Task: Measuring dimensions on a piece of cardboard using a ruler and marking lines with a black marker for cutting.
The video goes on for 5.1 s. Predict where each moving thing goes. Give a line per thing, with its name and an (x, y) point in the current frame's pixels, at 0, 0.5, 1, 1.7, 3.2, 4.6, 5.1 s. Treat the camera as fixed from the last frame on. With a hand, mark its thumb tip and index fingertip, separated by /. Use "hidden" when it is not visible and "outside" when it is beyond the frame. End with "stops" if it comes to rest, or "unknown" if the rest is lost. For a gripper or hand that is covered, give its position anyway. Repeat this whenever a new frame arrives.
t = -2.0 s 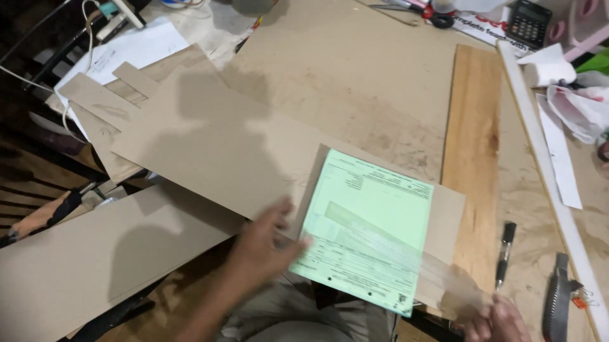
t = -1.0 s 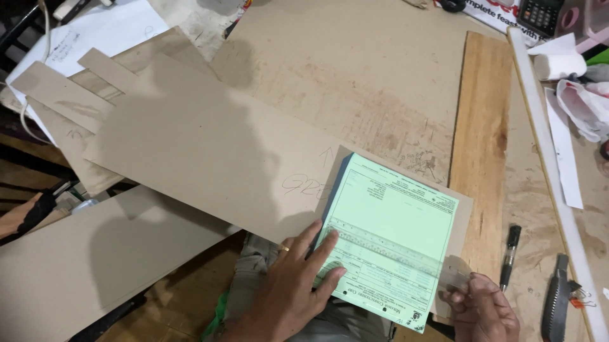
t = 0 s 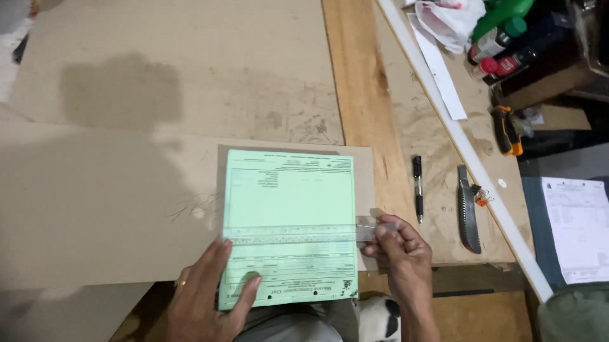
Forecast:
green pad of printed forms: (289, 226) (289, 226) (289, 226) (289, 226) (289, 226) hidden (432, 173)
metal ruler: (306, 233) (310, 233) (311, 234) (309, 234) (311, 233) (429, 275) outside
right hand: (379, 230)/(378, 219) (380, 229)/(382, 215) (379, 230)/(381, 220) (378, 230)/(381, 220) (386, 228)/(389, 219) (512, 322)/(513, 312) outside

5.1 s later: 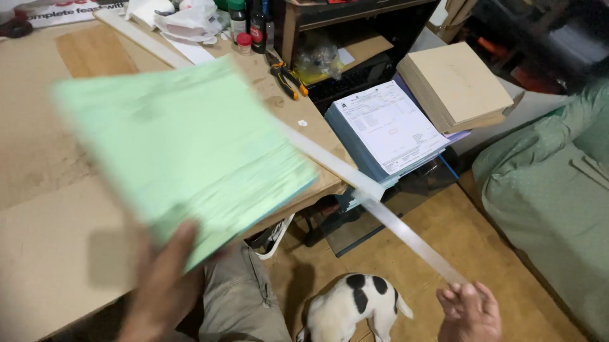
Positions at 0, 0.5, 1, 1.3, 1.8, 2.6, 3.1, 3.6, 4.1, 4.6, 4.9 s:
green pad of printed forms: (186, 152) (389, 119) stops
metal ruler: (409, 237) (322, 240) (231, 243) (133, 265) (114, 254) (119, 257) (122, 258) (113, 267) (107, 264) (113, 263) (123, 260)
left hand: (197, 223)/(184, 213) (362, 174)/(342, 150) (54, 325)/(42, 320) (76, 312)/(50, 298) (49, 298)/(22, 285) (79, 312)/(46, 294) (81, 313)/(51, 296) (65, 318)/(25, 304) (37, 329)/outside (48, 323)/(22, 306) (79, 318)/(50, 298)

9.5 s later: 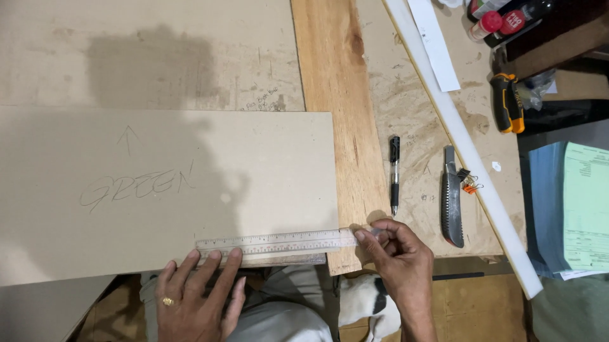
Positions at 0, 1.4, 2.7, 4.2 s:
metal ruler: (287, 242) (289, 242) (290, 242) (204, 259)
black pen: (394, 175) (394, 175) (394, 175) (187, 217)
left hand: (243, 279)/(236, 255) (249, 269)/(248, 245) (252, 270)/(250, 245) (222, 288)/(213, 259)
right hand: (361, 235)/(371, 228) (359, 235)/(371, 226) (365, 233)/(378, 224) (144, 258)/(153, 259)

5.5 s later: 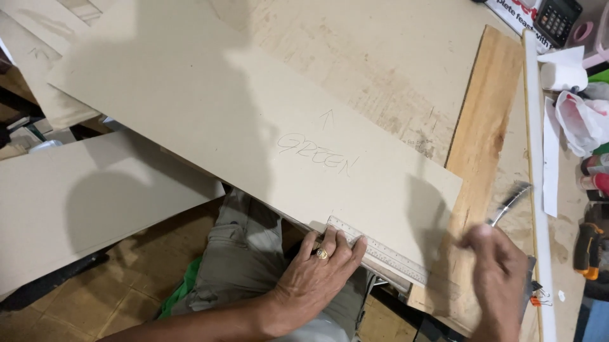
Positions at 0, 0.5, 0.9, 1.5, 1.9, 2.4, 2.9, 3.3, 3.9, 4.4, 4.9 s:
metal ruler: (392, 258) (392, 258) (400, 257) stops
black pen: (501, 211) (488, 261) stops
left hand: (334, 261)/(360, 239) (329, 272)/(363, 239) (356, 265)/(378, 240) (364, 262)/(376, 242) (370, 264)/(378, 242) (369, 263)/(378, 242) (370, 263)/(378, 242) (368, 263)/(377, 242) stops
right hand: (475, 226)/(458, 242) (504, 284)/(521, 282) (423, 299)/(441, 286) (421, 290)/(436, 275) (447, 297)/(457, 282) (471, 302)/(481, 291) (473, 298)/(478, 288) (474, 298)/(478, 286) (477, 295)/(477, 284) stops

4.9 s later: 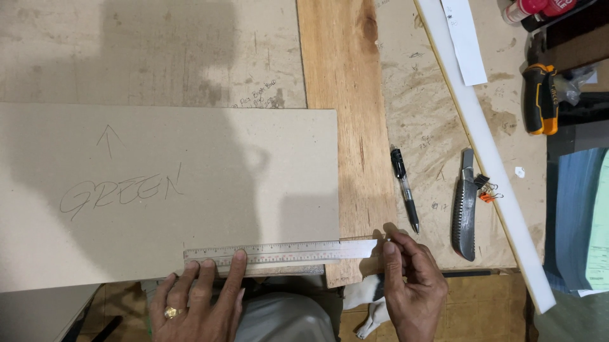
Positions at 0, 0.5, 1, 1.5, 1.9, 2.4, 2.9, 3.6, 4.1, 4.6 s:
metal ruler: (286, 253) (285, 254) (298, 249) (293, 248) (278, 221) (270, 118) (279, 118) stops
left hand: (242, 279)/(238, 256) (243, 283)/(238, 258) (234, 299)/(228, 263) (235, 289)/(222, 266) (253, 289)/(213, 227) (238, 173)/(208, 121) (239, 158)/(221, 122) (240, 158)/(221, 125) (241, 162)/(222, 129) (242, 165)/(223, 128)
right hand: (390, 247)/(390, 230) (389, 247)/(389, 233) (385, 238)/(389, 231) (385, 239)/(389, 230) (371, 222)/(383, 207) (361, 122)/(373, 113) (366, 120)/(379, 106) (367, 117)/(378, 103) (366, 114)/(380, 98) (369, 118)/(380, 104)

